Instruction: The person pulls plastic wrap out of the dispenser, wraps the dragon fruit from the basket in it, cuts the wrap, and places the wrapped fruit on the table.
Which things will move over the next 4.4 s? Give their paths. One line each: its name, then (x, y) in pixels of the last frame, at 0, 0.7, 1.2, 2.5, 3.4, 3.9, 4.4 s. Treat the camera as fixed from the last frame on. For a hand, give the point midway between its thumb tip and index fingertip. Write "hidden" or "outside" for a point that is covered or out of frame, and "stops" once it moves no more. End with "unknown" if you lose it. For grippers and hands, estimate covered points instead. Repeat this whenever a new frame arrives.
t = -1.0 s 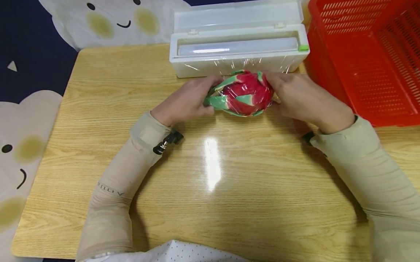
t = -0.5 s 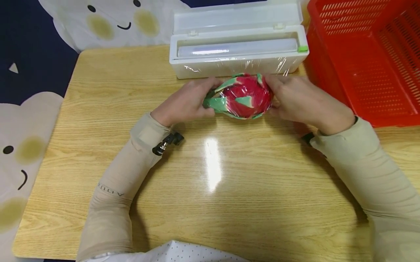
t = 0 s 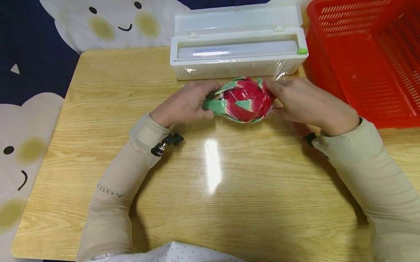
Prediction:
red and green dragon fruit: (243, 100) (243, 103) (244, 106) (243, 111) (244, 115) (245, 119) (245, 121)
clear plastic wrap sheet: (240, 75) (240, 77) (240, 78) (239, 82) (240, 85) stops
left hand: (221, 101) (218, 106) (219, 109) (217, 115) (216, 119) (216, 122) (215, 124)
right hand: (270, 105) (265, 106) (266, 108) (264, 110) (268, 121) (270, 125) (271, 127)

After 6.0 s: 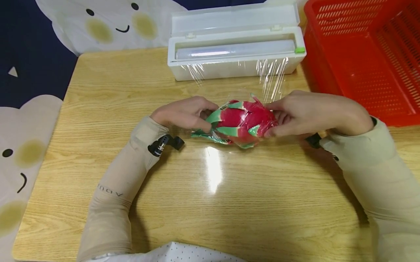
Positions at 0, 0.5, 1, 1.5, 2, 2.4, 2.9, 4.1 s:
left hand: (215, 129) (214, 128) (214, 129) (214, 128) (215, 126) (218, 123) (214, 122) (204, 124)
right hand: (267, 129) (275, 114) (271, 100) (241, 124) (242, 126) (244, 120) (243, 119) (242, 116)

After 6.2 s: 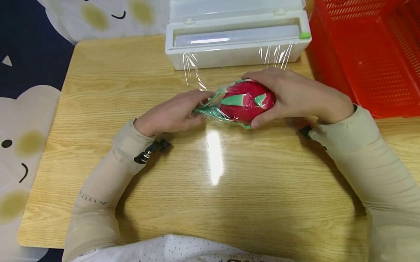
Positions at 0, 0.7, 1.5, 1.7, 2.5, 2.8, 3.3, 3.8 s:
left hand: (212, 108) (206, 106) (198, 108) (200, 105) (204, 111) (207, 118) (207, 112) (207, 115)

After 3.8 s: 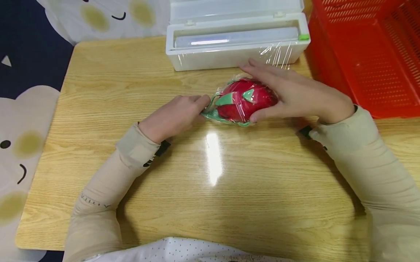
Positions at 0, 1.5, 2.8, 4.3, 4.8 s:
right hand: (247, 95) (262, 102) (263, 96) stops

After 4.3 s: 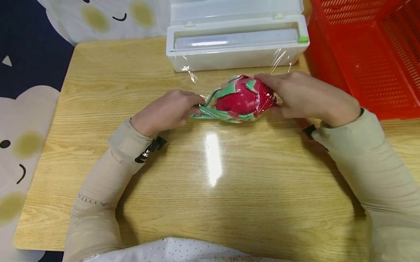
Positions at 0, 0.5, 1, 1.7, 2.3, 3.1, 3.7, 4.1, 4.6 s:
red and green dragon fruit: (241, 98) (240, 100) (240, 102) (239, 103) (240, 106) (240, 110) stops
clear plastic wrap sheet: (236, 71) (236, 71) (236, 72) (235, 73) (236, 75) (236, 78) stops
left hand: (204, 111) (202, 112) (201, 113) (200, 113) (200, 116) (201, 120) stops
right hand: (264, 97) (264, 97) (263, 99) (265, 98) (263, 102) (262, 106) (262, 111) (263, 111) (264, 116)

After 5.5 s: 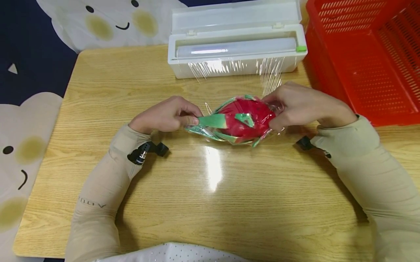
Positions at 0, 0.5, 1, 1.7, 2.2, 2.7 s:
red and green dragon fruit: (242, 120) (242, 122) (239, 118) (237, 114) (236, 113) (240, 111)
left hand: (201, 125) (202, 126) (201, 120) (201, 116) (208, 108) (233, 106)

